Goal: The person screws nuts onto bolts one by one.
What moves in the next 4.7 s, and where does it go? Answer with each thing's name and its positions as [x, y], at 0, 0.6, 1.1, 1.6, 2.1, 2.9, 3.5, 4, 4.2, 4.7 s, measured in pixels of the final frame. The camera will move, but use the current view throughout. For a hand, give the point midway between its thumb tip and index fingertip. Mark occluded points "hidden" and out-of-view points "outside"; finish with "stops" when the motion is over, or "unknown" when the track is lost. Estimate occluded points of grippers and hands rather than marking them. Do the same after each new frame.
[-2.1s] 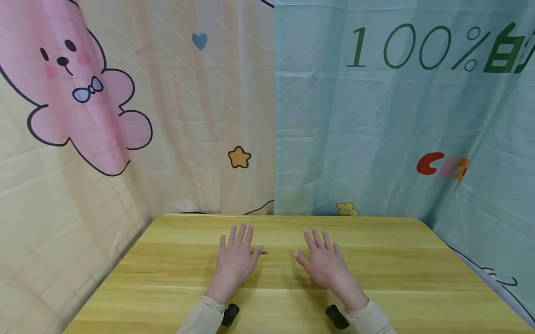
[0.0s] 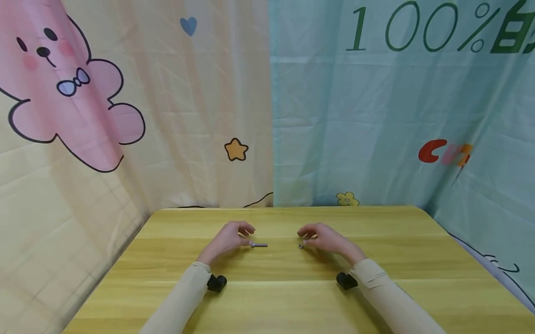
silver metal bolt: [259, 245] [259, 245] [259, 245] [259, 245] [260, 244] [260, 240] [263, 238] [264, 233] [264, 230] [266, 225]
left hand: [252, 239] [254, 244] [253, 246] [254, 246] [253, 246] [254, 243] [256, 241] [256, 237] [257, 233] [259, 228]

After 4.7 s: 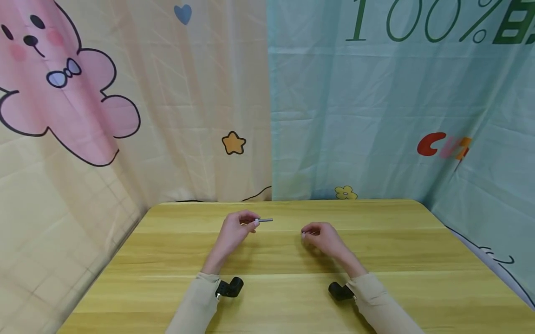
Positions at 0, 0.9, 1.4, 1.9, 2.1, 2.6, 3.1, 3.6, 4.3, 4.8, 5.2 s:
silver metal bolt: [264, 220] [267, 214] [268, 214] [272, 214] [273, 213] [281, 215] stops
small silver nut: [303, 233] [301, 220] [298, 217] [296, 215] [295, 214] [291, 215] stops
left hand: [257, 223] [260, 217] [261, 216] [265, 217] [266, 216] [273, 217] stops
right hand: [301, 236] [299, 221] [297, 217] [294, 216] [294, 216] [289, 217] [288, 218] [287, 219] [289, 216] [290, 221] [289, 216]

